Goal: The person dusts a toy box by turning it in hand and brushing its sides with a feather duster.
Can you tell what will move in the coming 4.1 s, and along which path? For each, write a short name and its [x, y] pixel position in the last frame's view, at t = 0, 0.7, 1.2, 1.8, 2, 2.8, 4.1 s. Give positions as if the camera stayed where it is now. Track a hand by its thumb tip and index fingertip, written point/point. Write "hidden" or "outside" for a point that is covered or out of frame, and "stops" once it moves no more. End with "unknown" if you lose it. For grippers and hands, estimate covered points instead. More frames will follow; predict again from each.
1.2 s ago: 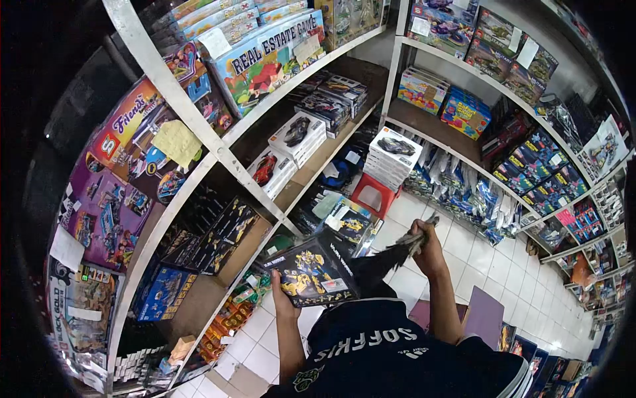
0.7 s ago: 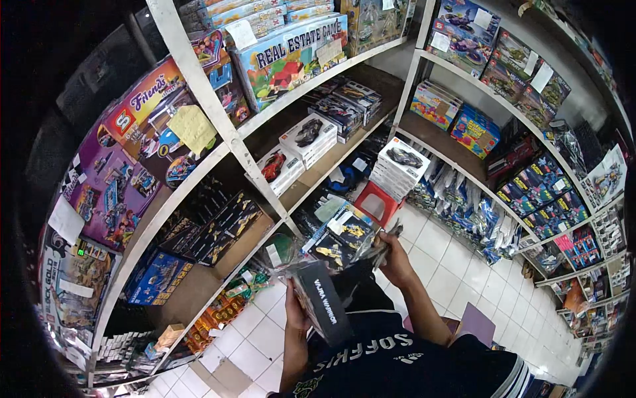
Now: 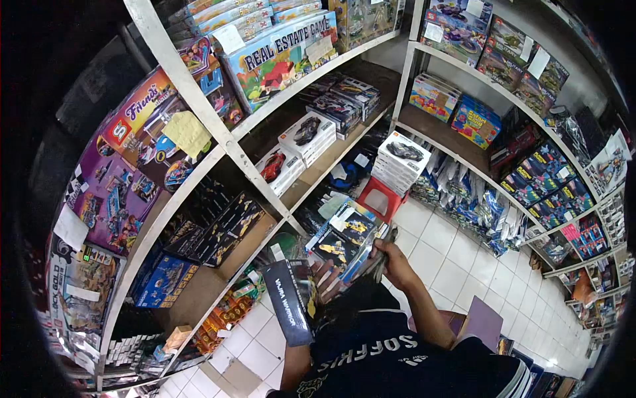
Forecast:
black Vajra Warrior toy box: [295, 300] [309, 298] [303, 294] [295, 289] [296, 290] [329, 284] [383, 201]
black feather duster: [358, 284] [368, 286] [367, 275] [366, 273] [365, 274] [355, 261] [444, 166]
left hand: [299, 299]/[299, 279] [324, 307]/[303, 283] [326, 289]/[301, 264] [304, 285]/[297, 260] [298, 284]/[304, 261] [322, 276]/[338, 271] [352, 198]/[357, 200]
right hand: [380, 240]/[372, 253] [386, 244]/[382, 259] [387, 238]/[382, 255] [394, 233]/[387, 246] [390, 232]/[385, 247] [345, 268]/[333, 242] [464, 150]/[455, 162]

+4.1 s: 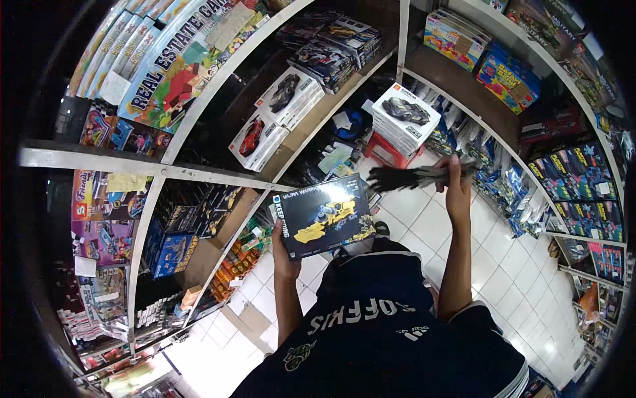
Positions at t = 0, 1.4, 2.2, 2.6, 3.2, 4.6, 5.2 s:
black Vajra Warrior toy box: [324, 217] [273, 258] [208, 298] [208, 293] [210, 287] [218, 310] [223, 309]
black feather duster: [415, 177] [299, 251] [229, 307] [238, 288] [231, 308] [215, 284] [221, 285]
left hand: [277, 221]/[292, 214] [244, 279]/[258, 271] [204, 317]/[208, 307] [203, 312]/[209, 299] [205, 309]/[211, 295] [218, 324]/[218, 312] [223, 322]/[223, 310]
right hand: [453, 157]/[437, 171] [299, 204]/[304, 213] [220, 283]/[231, 288] [238, 270]/[245, 271] [226, 280]/[234, 286] [217, 276]/[224, 276] [223, 274]/[230, 278]

